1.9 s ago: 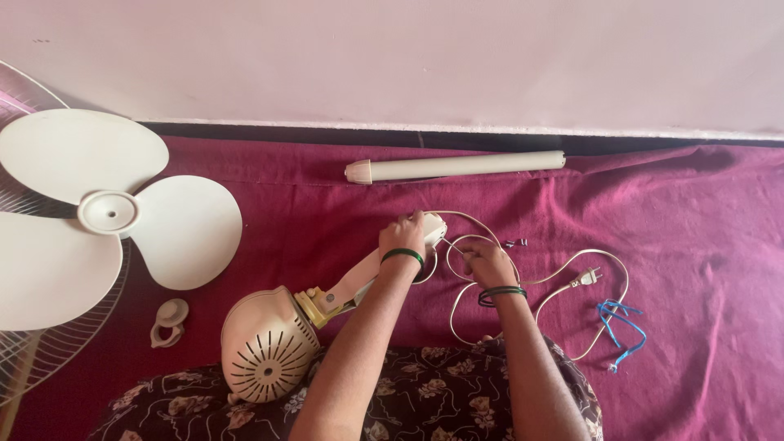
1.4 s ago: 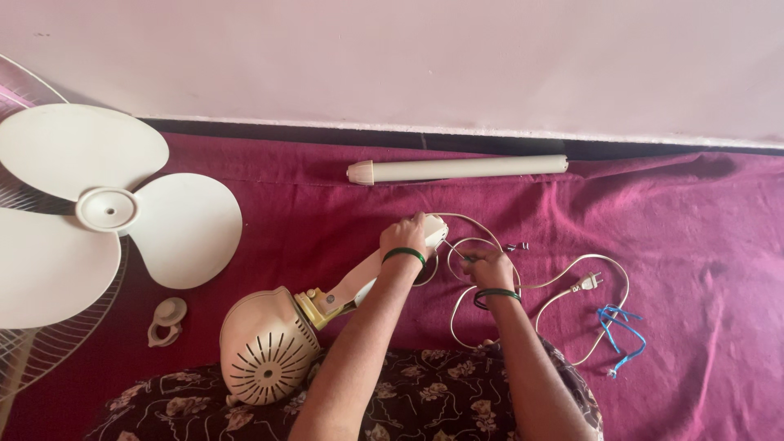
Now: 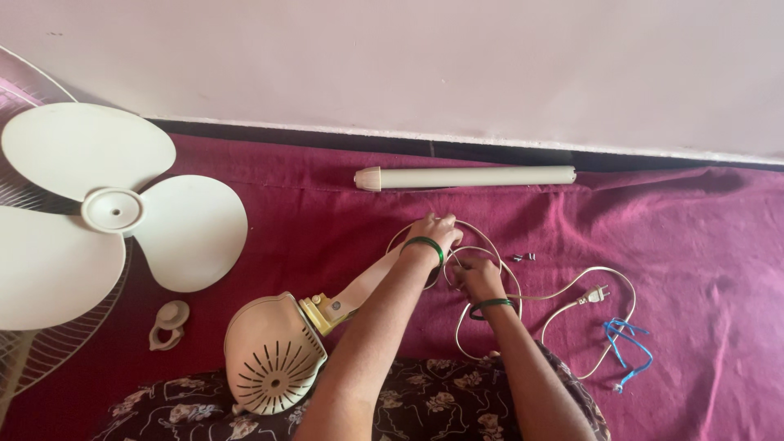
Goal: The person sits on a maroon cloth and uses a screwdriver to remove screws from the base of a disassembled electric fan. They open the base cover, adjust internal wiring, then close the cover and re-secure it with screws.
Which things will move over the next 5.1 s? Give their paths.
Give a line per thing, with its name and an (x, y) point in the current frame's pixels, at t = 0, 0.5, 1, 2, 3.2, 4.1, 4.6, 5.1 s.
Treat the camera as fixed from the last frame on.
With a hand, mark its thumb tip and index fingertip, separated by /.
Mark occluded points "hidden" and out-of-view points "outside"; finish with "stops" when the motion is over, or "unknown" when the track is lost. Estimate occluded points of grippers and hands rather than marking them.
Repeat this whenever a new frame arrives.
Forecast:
right hand: (457, 270)/(452, 265) (467, 264)/(468, 246) (477, 265)/(467, 274) (471, 266)/(464, 259) (471, 265)/(467, 255) (469, 263)/(472, 256) (469, 264)/(460, 273) (470, 268)/(465, 254)

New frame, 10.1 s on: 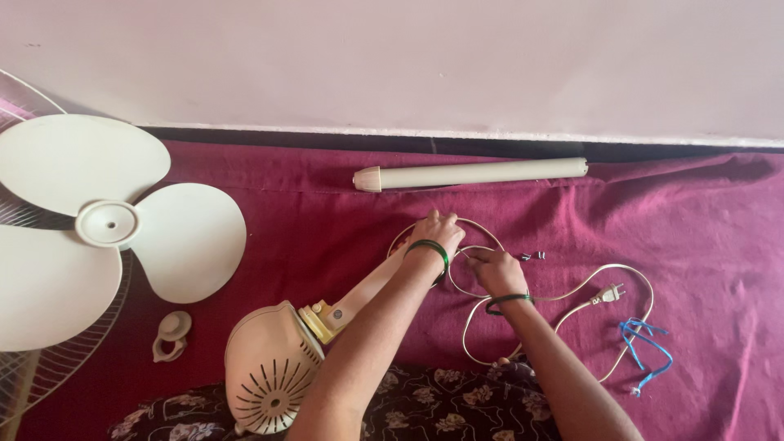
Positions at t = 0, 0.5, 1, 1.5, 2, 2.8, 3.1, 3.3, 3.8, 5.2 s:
green-handled screwdriver: (478, 260) (474, 262) (478, 261) (475, 259) (476, 261) (477, 265) (478, 261) (477, 265) (475, 263) (524, 270)
right hand: (472, 260)/(470, 257) (466, 261)/(469, 254) (479, 263)/(476, 255) (476, 265)/(473, 256) (469, 259)/(465, 259) (472, 261)/(467, 257) (473, 263)/(470, 249) (467, 266)/(465, 254) (479, 265)/(472, 252) (519, 271)/(519, 255)

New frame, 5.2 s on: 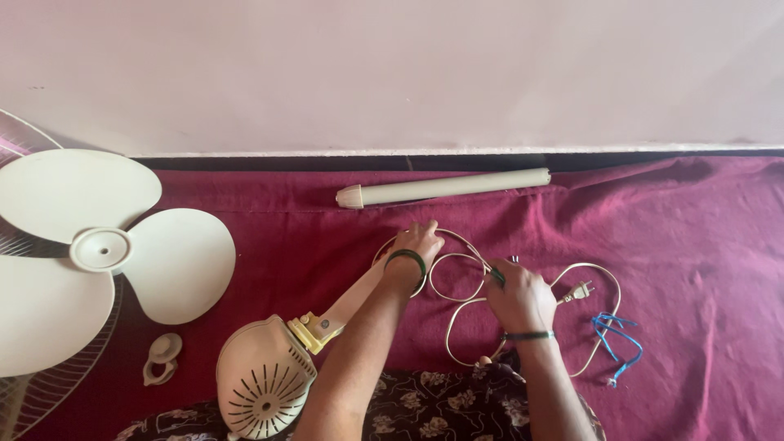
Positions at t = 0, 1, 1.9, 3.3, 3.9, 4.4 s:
green-handled screwdriver: (495, 274) (521, 261) (515, 258) (454, 266) (455, 266) (449, 262)
left hand: (419, 261)/(430, 250) (424, 254)/(434, 241) (425, 250)/(430, 233) (420, 264)/(412, 223) (416, 261)/(412, 223) (410, 262)/(417, 227)
right hand: (490, 275)/(490, 261) (516, 259)/(514, 244) (516, 259)/(509, 235) (454, 269)/(450, 258) stops

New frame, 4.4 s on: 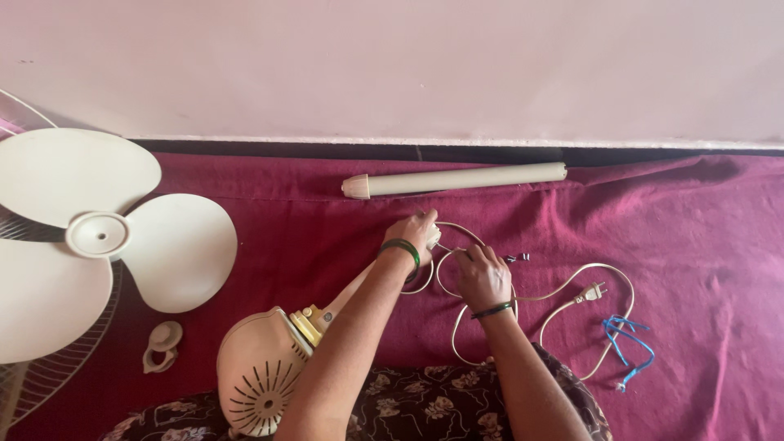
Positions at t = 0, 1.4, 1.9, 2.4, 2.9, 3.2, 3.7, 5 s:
green-handled screwdriver: (463, 256) (472, 262) (473, 272) (469, 258) (472, 265) (474, 256) (476, 262) (493, 248)
left hand: (423, 255)/(431, 219) (440, 250)/(448, 241) (440, 251)/(445, 243) (439, 256)/(449, 246) (442, 250)/(445, 246) (438, 254)/(448, 248) (442, 248)/(448, 242) (439, 263)/(442, 249)
right hand: (469, 262)/(459, 252) (470, 263)/(473, 258) (472, 262)/(466, 271) (472, 253)/(466, 250) (471, 264)/(472, 262) (474, 255)/(474, 250) (471, 265)/(474, 260) (492, 250)/(492, 239)

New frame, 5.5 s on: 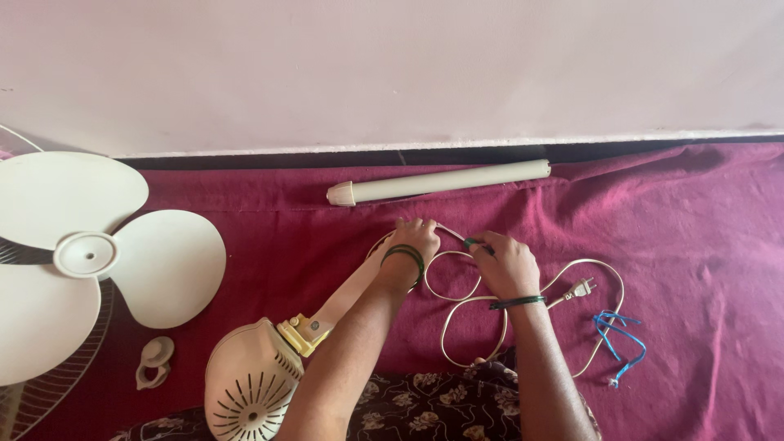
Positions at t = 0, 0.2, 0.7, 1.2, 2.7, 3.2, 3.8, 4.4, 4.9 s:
green-handled screwdriver: (474, 244) (473, 240) (471, 238) (471, 239) (469, 247) (429, 287) (493, 274) (479, 283) (486, 286)
cream fan motor and base with cord: (301, 333) (300, 336) (298, 338) (304, 338) (322, 307) (322, 307) (322, 307) (322, 307) (343, 298)
cream oval fan base cover: hidden hidden hidden hidden (398, 271) (387, 264) (426, 301) (445, 311) (459, 306)
left hand: (419, 264)/(424, 247) (418, 262)/(425, 239) (420, 265)/(420, 253) (424, 261)/(428, 247) (382, 351)/(359, 321) (379, 337)/(344, 306) (408, 364)/(406, 362) (420, 382)/(430, 369) (324, 412)/(265, 346)
right hand: (473, 246)/(475, 236) (472, 244)/(473, 233) (471, 239)/(470, 232) (470, 241)/(470, 233) (470, 252)/(473, 246) (430, 290)/(429, 281) (496, 280)/(499, 271) (486, 292)/(479, 281) (492, 286)/(482, 279)

